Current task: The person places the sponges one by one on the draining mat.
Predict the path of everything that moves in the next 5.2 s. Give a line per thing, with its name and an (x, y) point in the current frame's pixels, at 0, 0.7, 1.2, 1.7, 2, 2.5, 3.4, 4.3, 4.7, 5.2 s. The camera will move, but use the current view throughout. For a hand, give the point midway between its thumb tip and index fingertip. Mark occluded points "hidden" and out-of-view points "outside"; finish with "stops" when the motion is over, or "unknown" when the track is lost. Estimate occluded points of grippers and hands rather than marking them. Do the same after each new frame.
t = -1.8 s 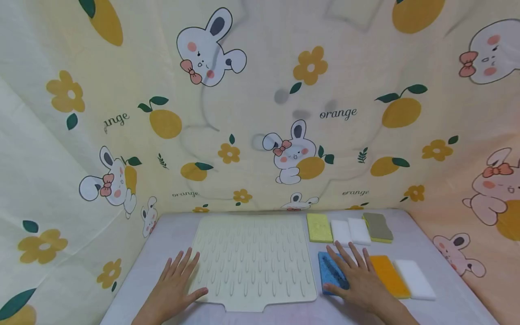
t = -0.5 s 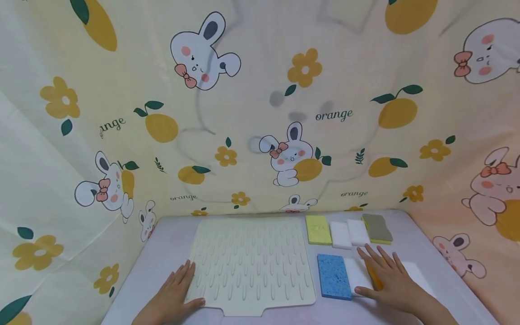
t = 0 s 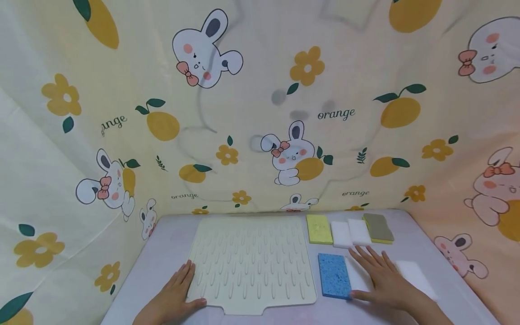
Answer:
blue sponge: (334, 275) (334, 275) (334, 274) (333, 273) (327, 266) (310, 256) (278, 246) (253, 236) (244, 234) (233, 233)
right hand: (353, 270) (341, 275) (340, 277) (340, 274) (334, 267) (317, 258) (287, 246) (261, 236) (253, 236) (242, 234)

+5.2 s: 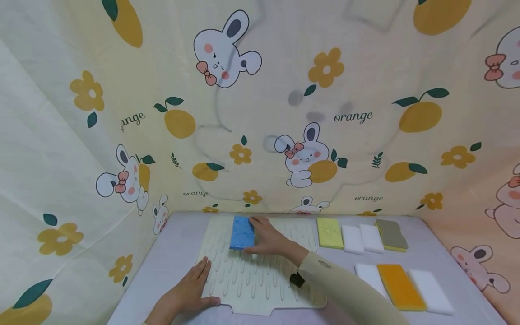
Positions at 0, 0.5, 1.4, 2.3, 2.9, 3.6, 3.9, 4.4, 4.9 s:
blue sponge: (243, 232) (234, 231) (225, 230) stops
right hand: (252, 234) (241, 232) (233, 230) (237, 231) (252, 230) (282, 237) (296, 242) (322, 254) (345, 267)

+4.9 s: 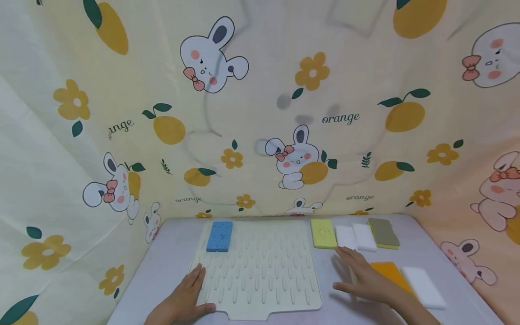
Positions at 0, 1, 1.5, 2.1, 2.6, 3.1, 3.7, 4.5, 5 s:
white sponge: (363, 279) (363, 279) (363, 279) (363, 279) (365, 282) (359, 279) (345, 270) (316, 257) (296, 252)
right hand: (339, 267) (363, 277) (367, 281) (370, 281) (369, 281) (364, 278) (351, 269) (322, 256) (303, 251)

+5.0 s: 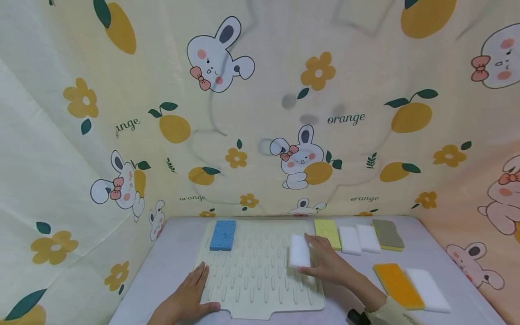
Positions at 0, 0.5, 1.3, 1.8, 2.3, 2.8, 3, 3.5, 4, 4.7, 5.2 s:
white sponge: (300, 252) (288, 248) (271, 243) (262, 239) (254, 236) (249, 234) stops
right hand: (306, 251) (294, 247) (278, 242) (269, 239) (261, 234) (255, 233) (254, 233) (252, 234) (253, 234) (263, 232) (277, 236)

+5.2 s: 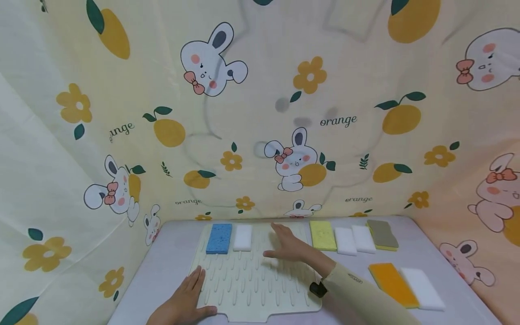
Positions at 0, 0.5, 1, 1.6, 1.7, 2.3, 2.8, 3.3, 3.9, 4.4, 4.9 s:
orange and yellow sponge: (393, 284) (393, 284) (393, 284) (393, 284) (393, 284) (393, 284) (393, 284) (393, 284) (392, 286) (388, 283) (371, 274)
right hand: (273, 238) (293, 243) (315, 249) (340, 259) (345, 262) (371, 272) (390, 280) (392, 282) (390, 282) (386, 279) (368, 272)

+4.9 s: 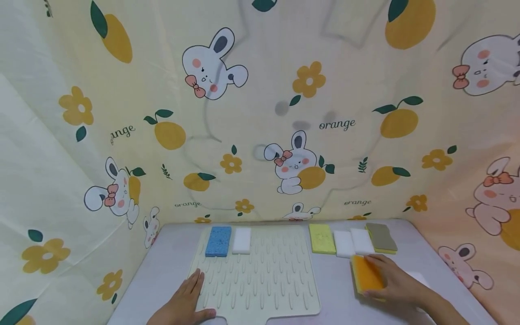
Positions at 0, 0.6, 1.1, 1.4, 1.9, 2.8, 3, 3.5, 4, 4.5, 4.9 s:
orange and yellow sponge: (370, 276) (342, 263) (325, 254) (314, 251) (300, 246) (273, 241) (268, 240) (264, 241) stops
right hand: (367, 275) (341, 262) (325, 253) (315, 250) (300, 245) (273, 240) (269, 240) (264, 239) (263, 240) (268, 240) (282, 240)

